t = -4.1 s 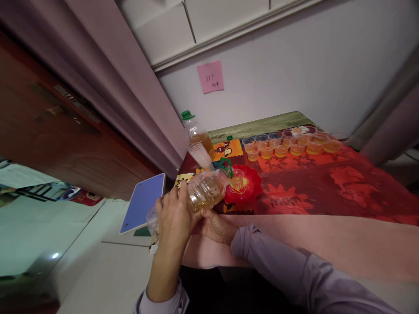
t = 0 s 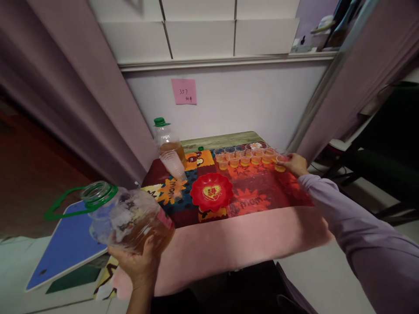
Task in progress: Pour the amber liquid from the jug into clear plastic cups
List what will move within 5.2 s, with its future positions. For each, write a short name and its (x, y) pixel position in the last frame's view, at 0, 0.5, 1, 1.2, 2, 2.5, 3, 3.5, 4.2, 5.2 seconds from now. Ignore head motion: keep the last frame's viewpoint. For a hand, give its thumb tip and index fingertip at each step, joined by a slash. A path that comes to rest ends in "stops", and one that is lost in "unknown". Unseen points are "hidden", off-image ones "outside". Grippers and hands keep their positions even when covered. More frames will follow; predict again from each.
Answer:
open clear plastic jug with green handle: hidden hidden hidden (140, 224) (141, 220) (139, 220) (134, 223) (162, 204) (168, 205) (173, 202)
right hand: (276, 163)/(286, 158) (276, 160)/(288, 156) (188, 193)/(186, 188) (176, 201)/(175, 190) (214, 190)/(215, 186) (179, 213)/(180, 202) (158, 241)/(162, 214) (164, 229)/(165, 210) (167, 231)/(155, 223) (173, 222)/(159, 216)

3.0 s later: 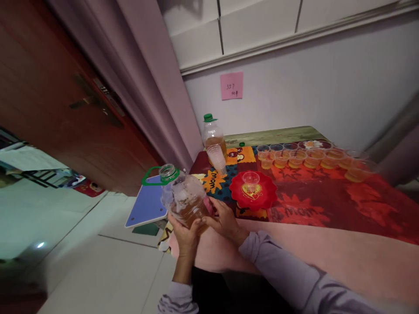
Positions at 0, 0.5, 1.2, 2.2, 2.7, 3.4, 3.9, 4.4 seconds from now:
open clear plastic jug with green handle: (185, 199) (207, 189) (212, 191) (216, 189) stops
left hand: (198, 215)/(175, 206) (212, 205)/(185, 188) (217, 207)/(197, 182) (219, 198)/(204, 177) (214, 199)/(204, 178) stops
right hand: (202, 218)/(205, 197) (208, 211)/(208, 194) (210, 213)/(200, 204) (216, 207)/(204, 199) (219, 205)/(205, 198) stops

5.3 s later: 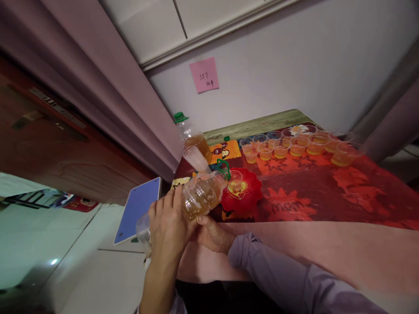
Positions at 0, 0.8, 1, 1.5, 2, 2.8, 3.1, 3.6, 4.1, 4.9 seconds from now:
open clear plastic jug with green handle: (196, 198) (196, 198) (196, 198) (196, 198) (196, 199) (196, 199) (196, 199) (186, 193) (166, 213) (170, 207)
left hand: (193, 210)/(180, 187) (192, 209)/(180, 188) (192, 210)/(179, 188) (192, 209)/(180, 188) (193, 209)/(179, 188) (193, 209)/(180, 188) (194, 208)/(180, 188) (191, 210)/(160, 195) (181, 222)/(160, 218) (185, 222)/(164, 215)
right hand: (196, 219)/(183, 216) (194, 221)/(182, 217) (195, 220)/(183, 217) (194, 220)/(184, 218) (195, 220)/(183, 217) (194, 220)/(184, 218) (194, 220)/(183, 217) (190, 221)/(189, 202) (190, 219)/(191, 206) (231, 185)/(237, 169)

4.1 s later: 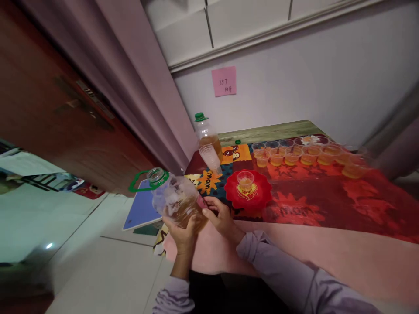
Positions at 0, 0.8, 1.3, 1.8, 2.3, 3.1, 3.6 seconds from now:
clear plastic cup: (245, 182) (245, 182) (262, 166) (332, 162) (331, 162) hidden hidden
right hand: (202, 211)/(202, 200) (241, 184)/(248, 170) (260, 167)/(270, 159) (322, 162)/(340, 152) (323, 161)/(340, 155) (211, 155)/(208, 152) (208, 154)/(211, 158)

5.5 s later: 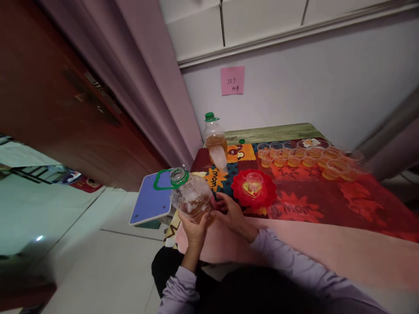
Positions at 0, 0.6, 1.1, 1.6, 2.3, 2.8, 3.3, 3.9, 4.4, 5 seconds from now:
open clear plastic jug with green handle: (193, 198) (208, 193) (215, 195) (218, 193) (220, 191) stops
right hand: (211, 211)/(215, 194) (210, 214)/(209, 198) (216, 215)/(208, 198) (216, 213)/(210, 203) (219, 210)/(211, 201) (222, 208)/(212, 199) (220, 208)/(213, 201) (222, 207)/(213, 201) stops

